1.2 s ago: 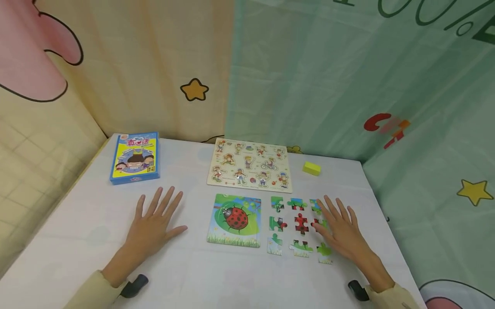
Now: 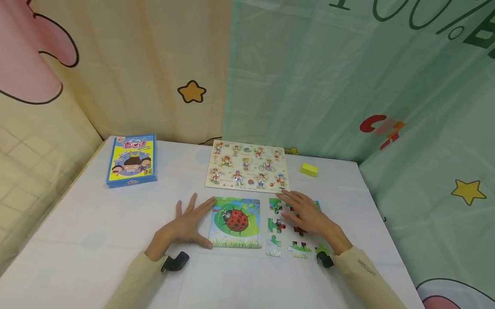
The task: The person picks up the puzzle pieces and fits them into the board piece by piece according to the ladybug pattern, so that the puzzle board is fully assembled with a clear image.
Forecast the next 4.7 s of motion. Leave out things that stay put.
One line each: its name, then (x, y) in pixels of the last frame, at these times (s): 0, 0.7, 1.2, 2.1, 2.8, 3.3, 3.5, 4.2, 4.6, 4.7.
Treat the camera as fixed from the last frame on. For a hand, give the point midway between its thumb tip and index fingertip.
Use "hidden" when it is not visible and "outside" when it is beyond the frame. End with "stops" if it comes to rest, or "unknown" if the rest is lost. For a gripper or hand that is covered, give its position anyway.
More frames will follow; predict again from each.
green corner puzzle piece with ladybug head: (275, 205) (275, 205) (275, 206) (274, 205) (260, 204) (240, 206) (231, 209) (225, 210) stops
right hand: (278, 205) (274, 206) (274, 206) (273, 207) (258, 205) (241, 207) (232, 209) (226, 211) stops

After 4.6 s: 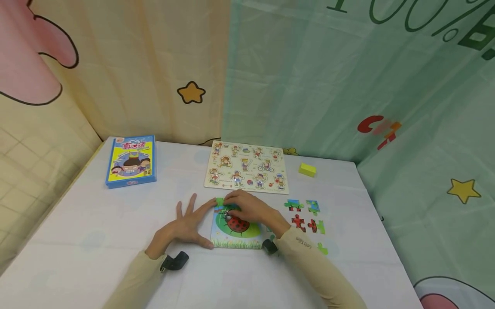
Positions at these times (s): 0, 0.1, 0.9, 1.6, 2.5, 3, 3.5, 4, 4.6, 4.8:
right hand: (223, 211) (223, 211) (223, 211) (223, 213) (237, 205) (271, 200) (294, 203) stops

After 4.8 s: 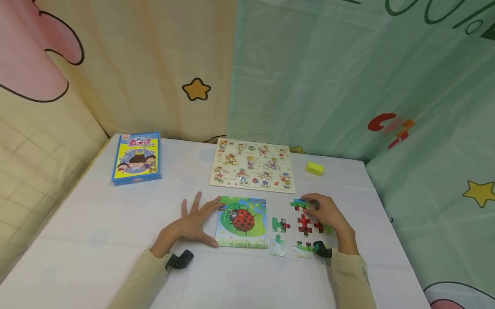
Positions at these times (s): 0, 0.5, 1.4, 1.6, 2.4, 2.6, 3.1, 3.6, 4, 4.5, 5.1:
blue-green edge puzzle piece with red patch: (299, 203) (298, 202) (284, 201) (280, 202) (255, 209) (251, 209) (244, 207) stops
right hand: (301, 206) (301, 205) (285, 207) (280, 208) (258, 214) (253, 213) (246, 212) (244, 212) stops

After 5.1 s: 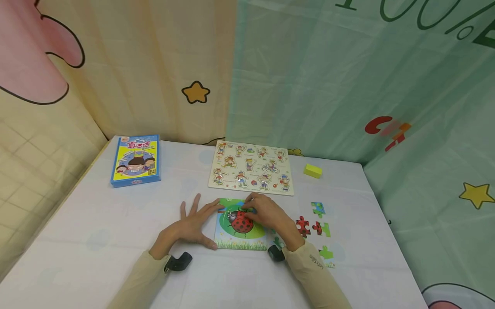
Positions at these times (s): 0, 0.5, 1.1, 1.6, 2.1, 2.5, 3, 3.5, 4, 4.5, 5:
right hand: (240, 214) (241, 214) (243, 213) (257, 213) (290, 208) (305, 208) (317, 209) (321, 209) (320, 210) (320, 210) (313, 208)

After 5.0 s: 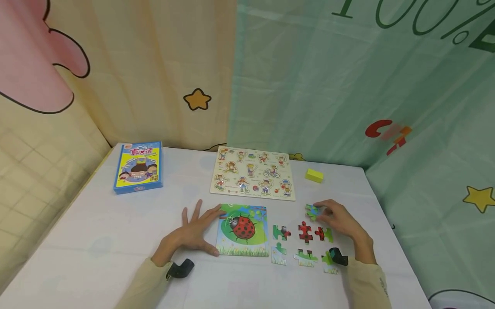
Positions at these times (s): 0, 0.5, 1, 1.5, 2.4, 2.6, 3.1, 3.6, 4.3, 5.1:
blue-green corner puzzle piece: (313, 211) (300, 210) (283, 212) (267, 215) (260, 215) (260, 215) (259, 214) stops
right hand: (315, 213) (301, 213) (283, 216) (269, 219) (259, 221) (258, 221) (257, 220) (257, 220) (255, 219) (270, 223)

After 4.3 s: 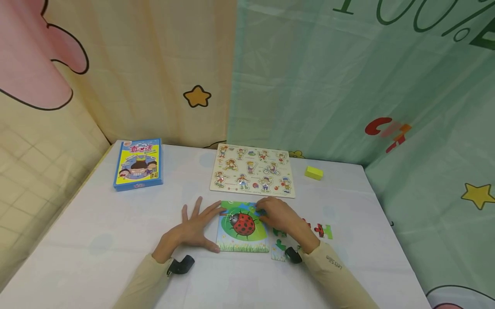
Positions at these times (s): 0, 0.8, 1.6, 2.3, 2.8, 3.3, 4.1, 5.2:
green edge puzzle piece with red tab: (278, 232) (278, 232) (280, 229) (280, 226) (265, 223) (247, 222) (231, 222) (229, 223)
right hand: (255, 216) (270, 220) (281, 234) (281, 232) (266, 229) (247, 227) (232, 227) (232, 230)

